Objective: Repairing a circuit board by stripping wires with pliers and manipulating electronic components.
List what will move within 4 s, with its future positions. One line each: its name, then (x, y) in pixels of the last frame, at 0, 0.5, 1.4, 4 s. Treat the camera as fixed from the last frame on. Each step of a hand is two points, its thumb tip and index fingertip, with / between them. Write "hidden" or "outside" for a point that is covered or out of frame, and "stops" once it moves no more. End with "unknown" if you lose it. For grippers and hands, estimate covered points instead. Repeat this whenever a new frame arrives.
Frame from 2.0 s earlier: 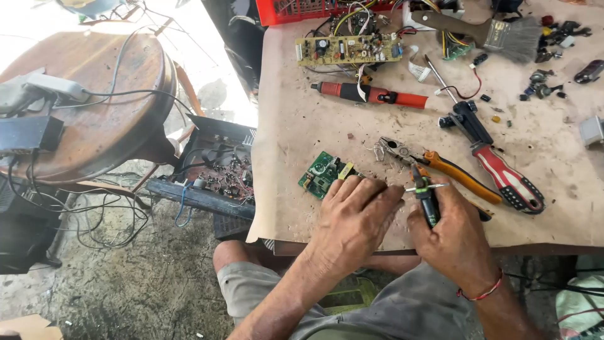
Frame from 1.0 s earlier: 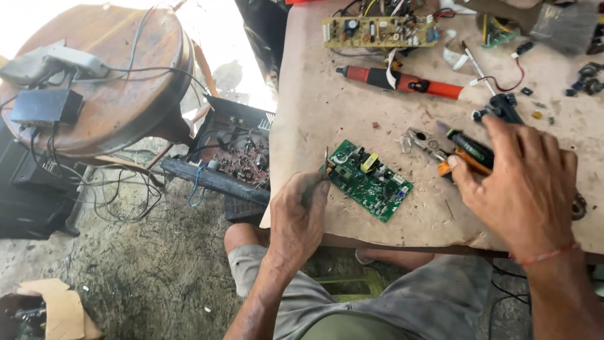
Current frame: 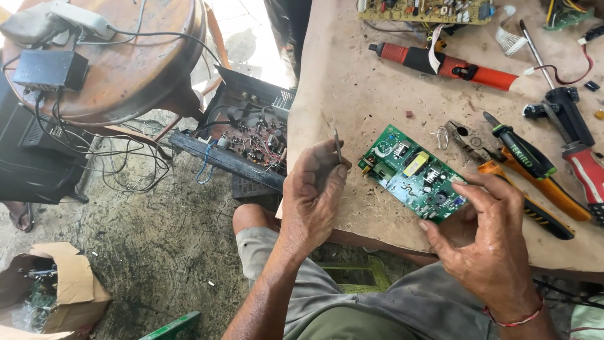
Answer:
green circuit board: (413, 176) (408, 176) (413, 190) (418, 197)
thin metal rod: (338, 148) (345, 149) (342, 160) hidden
left hand: (343, 168)/(339, 143) (346, 171)/(344, 146) (346, 166)/(349, 150) (385, 176)/(391, 159)
right hand: (425, 228)/(455, 184) (433, 226)/(455, 188) (456, 214)/(472, 190) unknown

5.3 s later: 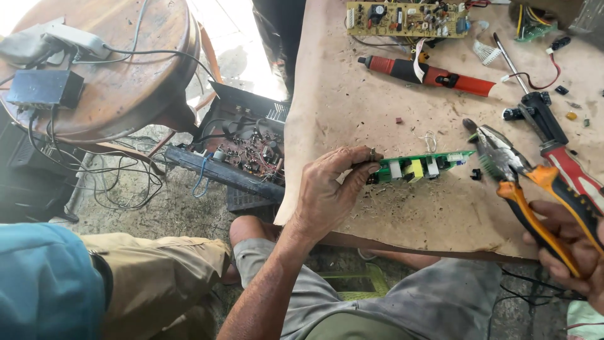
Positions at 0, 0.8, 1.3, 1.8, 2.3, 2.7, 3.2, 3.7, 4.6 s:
green circuit board: (419, 166) (434, 172) (414, 176) (433, 170) (444, 164) (416, 166) (394, 145) stops
orange-handled pliers: (525, 180) (416, 174) (423, 166) (423, 172) (405, 171) (429, 159) (512, 135) (475, 147) (475, 147)
thin metal rod: (373, 154) (378, 164) hidden hidden hidden hidden hidden hidden (386, 185)
left hand: (375, 166)/(374, 155) (377, 174)/(376, 166) (379, 177)/(379, 165) (378, 176)/(382, 163) (377, 171)/(377, 165) (381, 171)/(379, 160) (361, 156)/(351, 148) (370, 173)/(365, 169) (353, 160)/(356, 148)
right hand: (588, 211)/(534, 203) (457, 248)/(457, 193) (459, 245)/(455, 189) (452, 234)/(454, 200) (451, 240)/(431, 187) (452, 237)/(469, 174) (516, 192)/(531, 149) (354, 166)/(360, 154) (399, 198)/(414, 188)

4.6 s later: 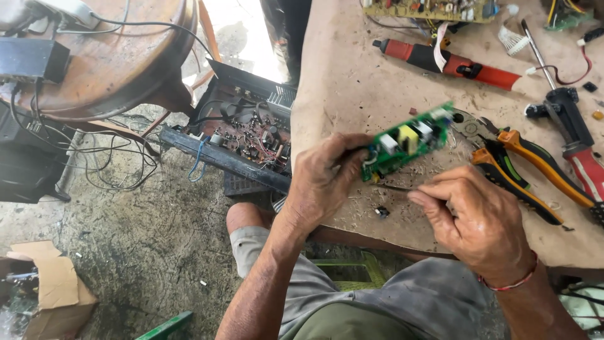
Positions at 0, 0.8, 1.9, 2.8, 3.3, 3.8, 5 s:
green circuit board: (408, 142) (395, 150) stops
orange-handled pliers: (495, 147) (495, 147) (495, 147) (495, 147) (495, 147) (483, 157) (527, 256)
thin metal rod: (398, 188) (462, 203) (451, 202) (460, 229) (413, 183) (407, 193) hidden
small copper coil component: (382, 212) (382, 212) (393, 222) (408, 217) (416, 214) (416, 214) (423, 210)
left hand: (364, 159)/(368, 147) (368, 230)/(365, 204) (382, 228)/(397, 215) (415, 229)/(429, 210) (416, 202)/(420, 188) (418, 206)/(417, 198) (420, 208)/(415, 207)
right hand: (411, 202)/(428, 193) (483, 210)/(496, 203) (471, 214)/(469, 205) (467, 236)/(471, 220) (517, 196)/(547, 154) (495, 213)/(519, 142) (501, 304)/(573, 219)

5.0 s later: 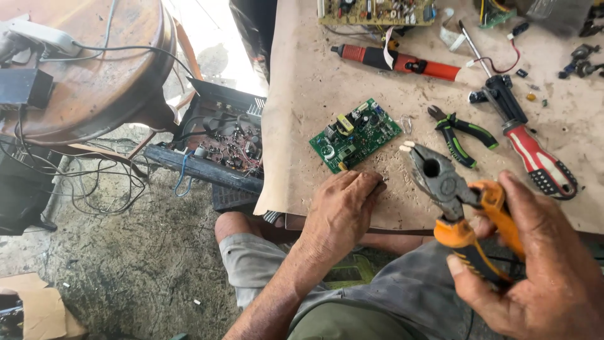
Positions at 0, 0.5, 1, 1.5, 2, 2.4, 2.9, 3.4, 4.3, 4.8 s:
orange-handled pliers: (470, 212) (424, 201) (422, 196) (461, 182) (463, 179) (457, 181) (444, 189) (416, 194) (435, 157) (433, 154)
thin metal rod: hidden hidden hidden hidden hidden hidden hidden hidden (358, 170) (415, 195)
left hand: (381, 184)/(378, 185) (375, 184)/(383, 184) (375, 184)/(376, 190) (379, 184)/(378, 177) (367, 179)/(367, 181) (371, 184)/(365, 188) (374, 184)/(371, 183) (371, 186)/(373, 181) (366, 178)/(359, 187) (390, 197)/(400, 187)
right hand: (455, 260)/(501, 174) (448, 258)/(457, 173) (446, 255)/(452, 173) (461, 235)/(500, 159) (468, 228)/(492, 164) (462, 232)/(486, 165) (452, 242)/(476, 168) (440, 240)/(451, 166) (449, 206)/(459, 145) (408, 203)/(405, 183)

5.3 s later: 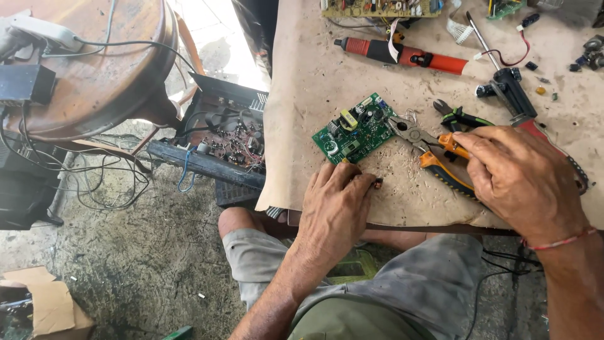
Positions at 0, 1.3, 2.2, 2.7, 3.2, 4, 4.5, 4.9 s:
small copper coil component: (377, 183) (391, 182) (399, 177) (391, 174) (390, 185) (392, 196) (392, 204) (391, 202)
left hand: (369, 188)/(374, 176) (370, 183)/(372, 174) (396, 184)/(392, 168) (388, 186)/(389, 170) (389, 198)/(390, 181) (387, 204)/(394, 192) (385, 209)/(393, 202) (386, 206)/(396, 200)
right hand: (476, 149)/(456, 137) (404, 186)/(385, 175) (410, 184)/(388, 168) (405, 191)/(398, 162) (400, 194)/(394, 183) (402, 204)/(397, 191) (400, 209)/(398, 205) (397, 207)/(401, 210)

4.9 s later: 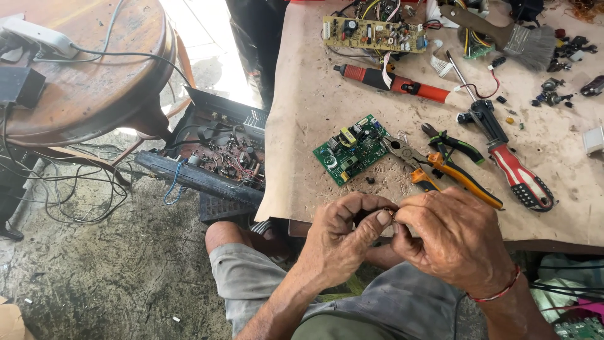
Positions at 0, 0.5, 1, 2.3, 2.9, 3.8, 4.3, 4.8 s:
small copper coil component: (391, 212) (392, 207) (393, 208) (374, 195) (377, 190) (387, 201) stops
left hand: (387, 214)/(394, 210) (390, 209)/(396, 207) (394, 214)/(390, 206) (370, 203)/(369, 195) (377, 197)/(373, 190) (389, 206)/(382, 199) (385, 207)/(380, 201) (384, 205)/(381, 202)
right hand: (396, 216)/(400, 219) (404, 215)/(406, 215) (406, 213)/(409, 205) (408, 207)/(409, 200) (452, 182)/(449, 182) (402, 208)/(402, 203) (404, 210)/(403, 205) (408, 199)/(408, 193)

